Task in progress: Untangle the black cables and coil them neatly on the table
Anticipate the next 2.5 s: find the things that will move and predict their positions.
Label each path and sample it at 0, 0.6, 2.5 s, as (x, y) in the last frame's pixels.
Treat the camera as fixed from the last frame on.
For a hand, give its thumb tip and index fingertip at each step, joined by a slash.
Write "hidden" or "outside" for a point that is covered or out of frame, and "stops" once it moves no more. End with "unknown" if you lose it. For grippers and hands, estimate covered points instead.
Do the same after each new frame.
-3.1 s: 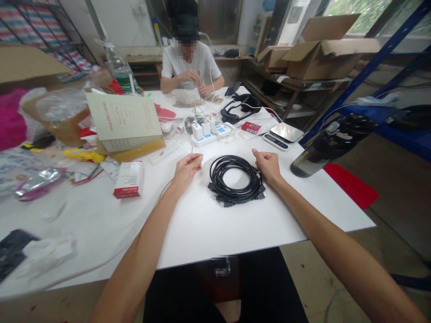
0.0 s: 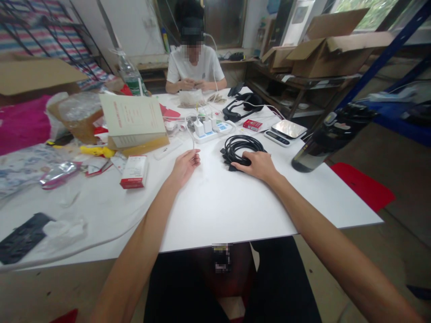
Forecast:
black cable: (243, 151) (242, 145) (240, 86)
left hand: (198, 151)/(199, 152) (199, 150)/(200, 152) (213, 156)/(213, 157)
right hand: (233, 163)/(246, 163) (239, 149)/(246, 155) (263, 31)/(254, 74)

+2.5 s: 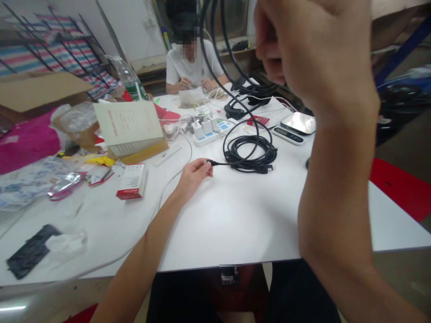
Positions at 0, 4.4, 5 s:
black cable: (232, 81) (216, 216) (216, 216)
black cable: (251, 153) (214, 87) (187, 139)
left hand: (210, 164)/(211, 163) (200, 163)/(203, 155) (185, 152)/(194, 155)
right hand: outside/(247, 63) (229, 52)/(224, 59) (183, 107)/(192, 113)

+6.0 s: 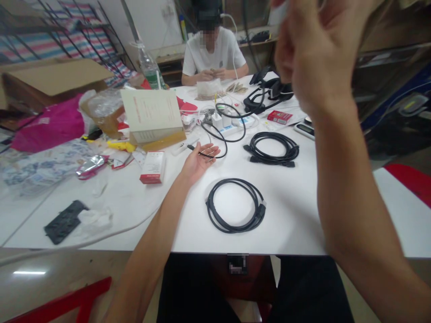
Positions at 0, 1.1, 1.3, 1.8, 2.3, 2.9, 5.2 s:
black cable: (235, 205) (235, 205) (235, 205) (235, 205) (235, 205) (221, 181) (234, 180)
black cable: (228, 121) (225, 143) (225, 148) (222, 150) (245, 137) (219, 170) (234, 174)
black cable: (273, 147) (273, 147) (273, 147) (273, 147) (273, 147) (273, 147) (278, 140)
left hand: (201, 140)/(212, 145) (214, 140)/(230, 152) (210, 140)/(227, 145) (195, 138)/(216, 144) (237, 189)/(243, 175) (211, 150)/(212, 149) (292, 229)/(292, 214)
right hand: outside/(252, 29) (221, 166)/(219, 163) (216, 171)/(215, 164) (215, 183)/(225, 174) (237, 151)/(249, 163) (211, 207)/(223, 190) (258, 145)/(261, 144)

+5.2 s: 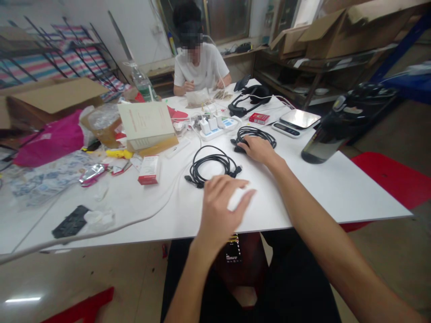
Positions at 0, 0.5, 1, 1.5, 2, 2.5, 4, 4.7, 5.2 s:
black cable: (214, 170) (224, 185) (238, 206) (239, 213) (239, 213) (239, 213) (232, 202) (216, 173) (217, 171)
black cable: (214, 166) (224, 183) (239, 203) (240, 211) (240, 211) (240, 211) (233, 200) (215, 171) (217, 169)
black cable: (255, 138) (257, 113) (241, 110) (221, 106) (227, 121) (221, 117) (213, 99) (209, 163) (214, 164)
left hand: (257, 202)/(259, 192) (234, 207)/(234, 200) (245, 228)/(244, 218) (210, 145)/(214, 148) (204, 149)/(206, 146) (200, 148)/(203, 147) (230, 180)/(234, 166) (207, 156)/(207, 152) (186, 140)/(200, 149)
right hand: (240, 144)/(244, 143) (260, 110)/(253, 111) unknown

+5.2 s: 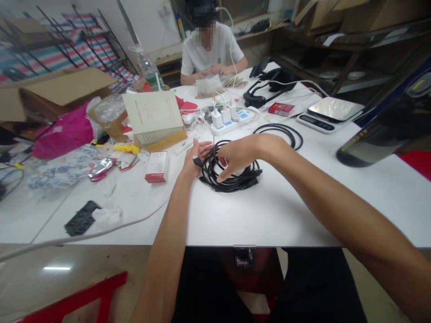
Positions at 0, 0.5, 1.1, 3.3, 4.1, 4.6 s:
black cable: (230, 170) (233, 172) (249, 205) stops
black cable: (230, 168) (233, 170) (249, 203) stops
black cable: (228, 163) (233, 169) (249, 201) stops
black cable: (278, 136) (278, 136) (273, 144) (258, 119) (238, 141) (241, 141)
left hand: (196, 135)/(211, 144) (224, 153)/(223, 147) (233, 160)/(236, 164) (237, 160)/(234, 161) (225, 149)/(224, 150) (226, 149)/(223, 145)
right hand: (220, 183)/(227, 170) (245, 147)/(259, 140) (258, 153)/(261, 150) outside/(285, 45) (234, 158)/(239, 155) (236, 152)/(244, 154)

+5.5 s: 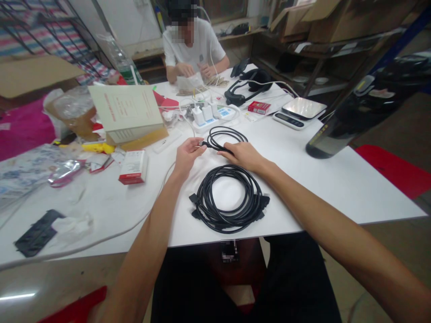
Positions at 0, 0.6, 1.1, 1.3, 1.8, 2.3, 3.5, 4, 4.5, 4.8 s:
black cable: (229, 199) (229, 199) (228, 201) (227, 198) (220, 176) (214, 173) (228, 151) stops
black cable: (229, 197) (229, 197) (228, 199) (227, 197) (220, 174) (214, 170) (228, 149) stops
black cable: (229, 196) (229, 196) (228, 197) (227, 195) (220, 172) (214, 168) (228, 149) stops
black cable: (226, 141) (231, 134) (231, 134) (231, 133) (223, 134) (212, 156) (228, 146) stops
left hand: (208, 148)/(204, 141) (227, 167)/(221, 152) (224, 182)/(231, 168) (224, 176)/(231, 167) (211, 159)/(214, 150) (210, 156)/(210, 148) (206, 140)/(206, 140) (209, 142)/(211, 141) (210, 143)/(210, 143) (207, 142)/(206, 140)
right hand: (219, 154)/(226, 154) (223, 144)/(229, 147) (224, 143)/(230, 146) (225, 142)/(231, 145) (219, 150)/(229, 156) (211, 202)/(222, 179) (213, 168)/(226, 159) (210, 163)/(217, 149) (226, 258)/(224, 261) (241, 236)/(236, 231)

